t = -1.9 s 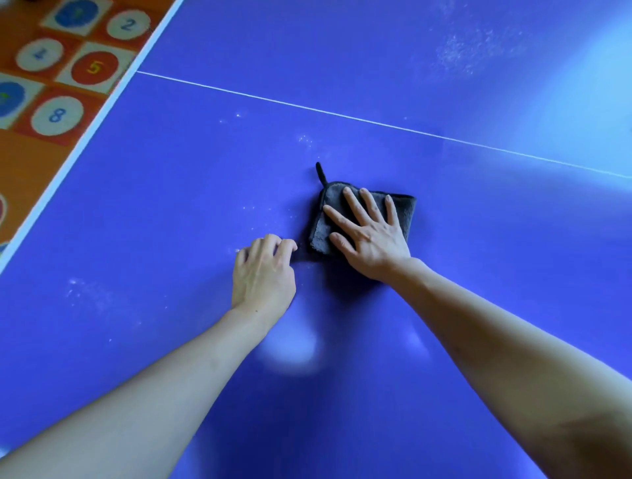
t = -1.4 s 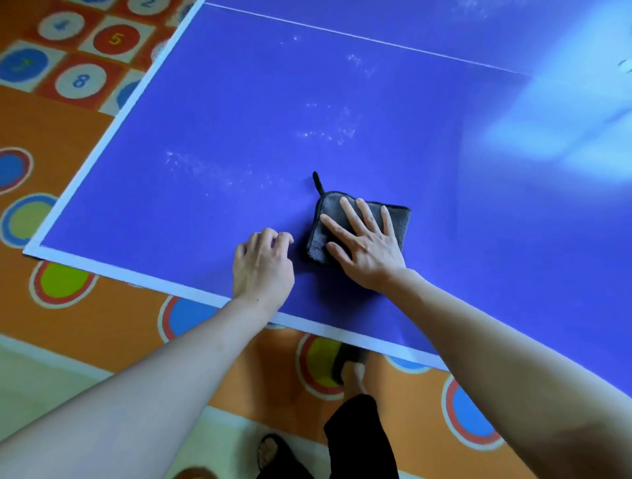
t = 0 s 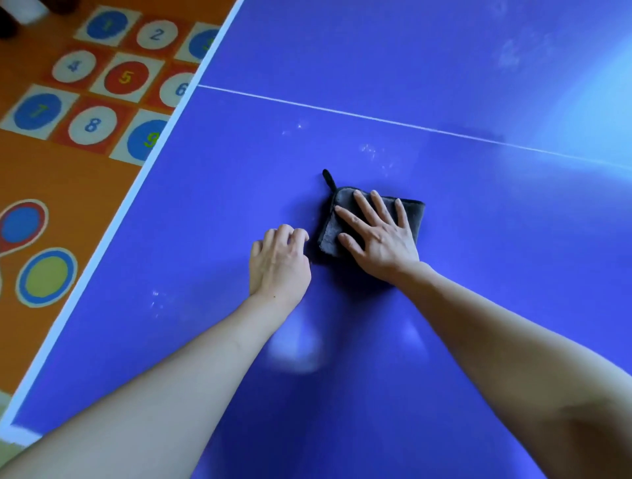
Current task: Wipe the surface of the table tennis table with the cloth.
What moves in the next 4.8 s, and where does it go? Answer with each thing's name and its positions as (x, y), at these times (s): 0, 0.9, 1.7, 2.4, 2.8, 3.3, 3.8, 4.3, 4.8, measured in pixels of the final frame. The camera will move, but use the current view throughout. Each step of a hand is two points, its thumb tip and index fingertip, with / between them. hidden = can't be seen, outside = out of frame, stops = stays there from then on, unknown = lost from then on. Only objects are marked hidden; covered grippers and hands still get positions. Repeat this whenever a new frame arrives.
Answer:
dark gray cloth with hanging loop: (369, 227) (379, 151) (259, 419) outside (255, 352) (305, 174) (311, 117) (270, 206) (182, 385)
left hand: (292, 257)/(299, 243) (296, 202)/(309, 186) (167, 469)/(179, 445) outside/(135, 473) (157, 366)/(174, 348) (219, 205)/(231, 189) (228, 187)/(244, 161) (185, 249)/(194, 216) (86, 433)/(95, 384)
right hand: (343, 233)/(342, 206) (353, 158)/(350, 136) (226, 436)/(226, 387) outside/(182, 454) (228, 357)/(226, 323) (282, 177)/(280, 157) (289, 119)/(286, 103) (245, 212)/(243, 189) (150, 400)/(150, 362)

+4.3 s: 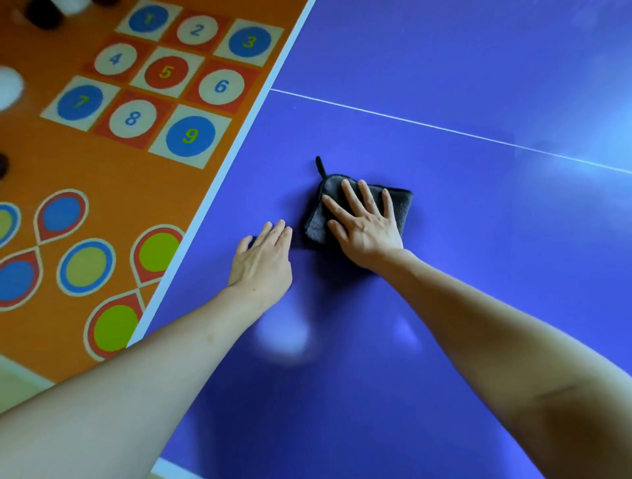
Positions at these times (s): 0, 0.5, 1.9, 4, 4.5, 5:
dark gray cloth with hanging loop: (357, 215) (275, 394) (285, 241) (152, 380) (114, 446) (143, 396)
left hand: (277, 255)/(284, 222) (188, 438)/(194, 388) (207, 281)/(213, 248) unknown
right hand: (332, 221)/(328, 196) (244, 408)/(241, 368) (261, 245)/(261, 219) (125, 387)/(128, 350) (80, 452)/(95, 406) (115, 396)/(125, 359)

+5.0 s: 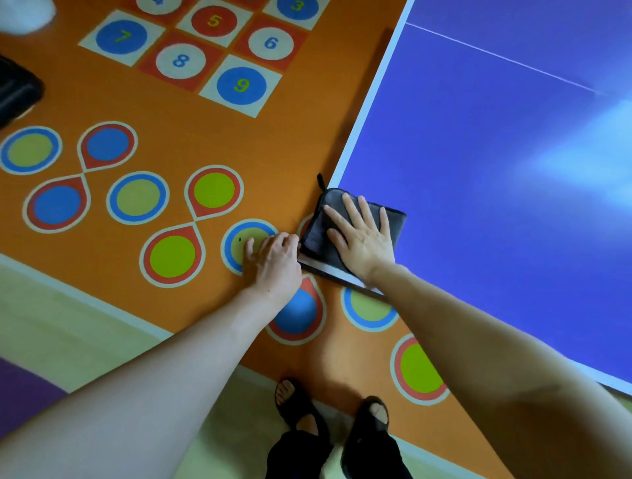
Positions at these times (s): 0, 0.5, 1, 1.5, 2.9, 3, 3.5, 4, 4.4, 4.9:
dark gray cloth with hanging loop: (352, 231) (356, 219) (362, 238) (361, 235) (410, 240) (429, 240) (544, 232) (575, 198) (602, 176) outside
left hand: (287, 257)/(295, 240) (281, 258)/(287, 239) (351, 250)/(353, 228) (309, 247)/(305, 226) (320, 260)/(318, 242) (342, 256)/(341, 238) (452, 220)/(454, 205) (498, 178)/(502, 170) (520, 143)/(525, 136) (570, 116)/(576, 103)
right hand: (333, 228)/(330, 206) (335, 221)/(333, 197) (367, 246)/(362, 222) (351, 245)/(350, 216) (375, 246)/(371, 229) (394, 246)/(390, 228) (512, 227)/(507, 211) (543, 184)/(543, 173) (574, 155)/(576, 152) (629, 116)/(626, 119)

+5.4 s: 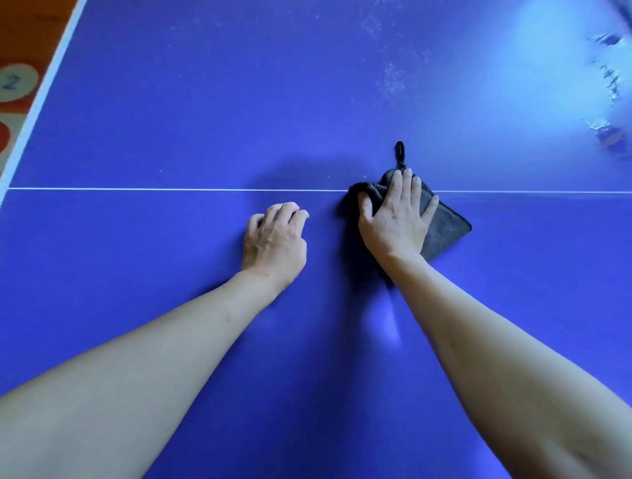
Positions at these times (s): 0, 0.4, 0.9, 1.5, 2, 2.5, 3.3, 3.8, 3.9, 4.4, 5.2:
dark gray cloth with hanging loop: (413, 219) (335, 201) (156, 191) outside outside outside outside outside outside outside hidden
left hand: (288, 239)/(300, 221) (202, 230)/(211, 211) (29, 251)/(34, 230) outside outside outside outside outside outside outside unknown
right hand: (368, 194)/(402, 172) (294, 190)/(313, 163) (105, 189)/(128, 161) outside outside outside outside outside outside outside unknown

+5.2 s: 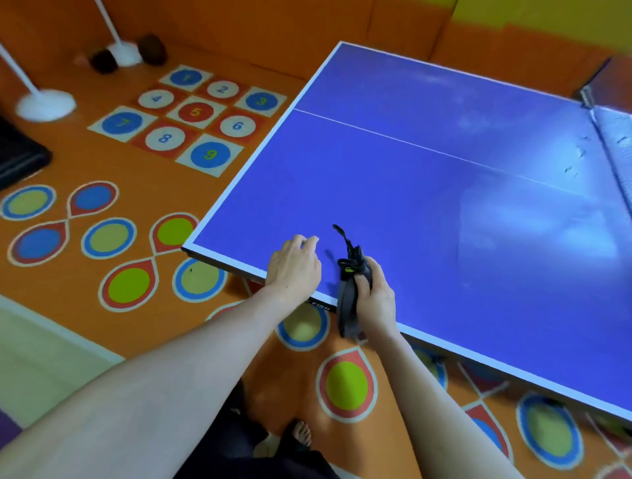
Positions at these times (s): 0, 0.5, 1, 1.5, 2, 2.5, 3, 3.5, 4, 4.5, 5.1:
dark gray cloth with hanging loop: (353, 288) (272, 233) (143, 151) (79, 60) outside outside outside outside outside outside outside
left hand: (311, 252)/(312, 236) (221, 214)/(223, 201) (73, 137)/(80, 128) (11, 52)/(23, 48) outside outside outside outside outside outside outside/(422, 4)
right hand: (361, 275)/(361, 258) (279, 215)/(272, 199) (143, 131)/(142, 119) (84, 40)/(87, 33) outside outside outside outside outside outside outside/(405, 0)

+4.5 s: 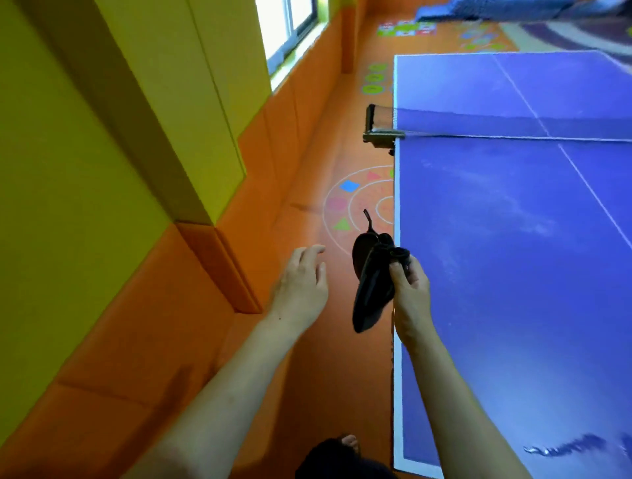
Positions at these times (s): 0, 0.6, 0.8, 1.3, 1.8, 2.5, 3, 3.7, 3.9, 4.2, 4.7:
dark gray cloth with hanging loop: (374, 278) (468, 286) (463, 319) (428, 391) (433, 407) (437, 410) (426, 419) (433, 415) (439, 416) (465, 420) (586, 443)
left hand: (321, 263)/(323, 247) (448, 255)/(460, 252) (457, 278)/(470, 281) (428, 322)/(439, 329) (417, 346)/(427, 351) (419, 350)/(428, 356) (422, 354)/(430, 360) (438, 356)/(447, 363) (449, 357)/(458, 364) (477, 354)/(487, 362) (573, 373)/(583, 380)
right hand: (392, 262)/(385, 256) (491, 284)/(487, 284) (485, 324)/(486, 323) (446, 394)/(459, 396) (424, 389)/(446, 399) (429, 393)/(457, 401) (422, 400)/(447, 410) (433, 388)/(461, 400) (440, 388)/(471, 404) (467, 392)/(499, 410) (582, 412)/(622, 430)

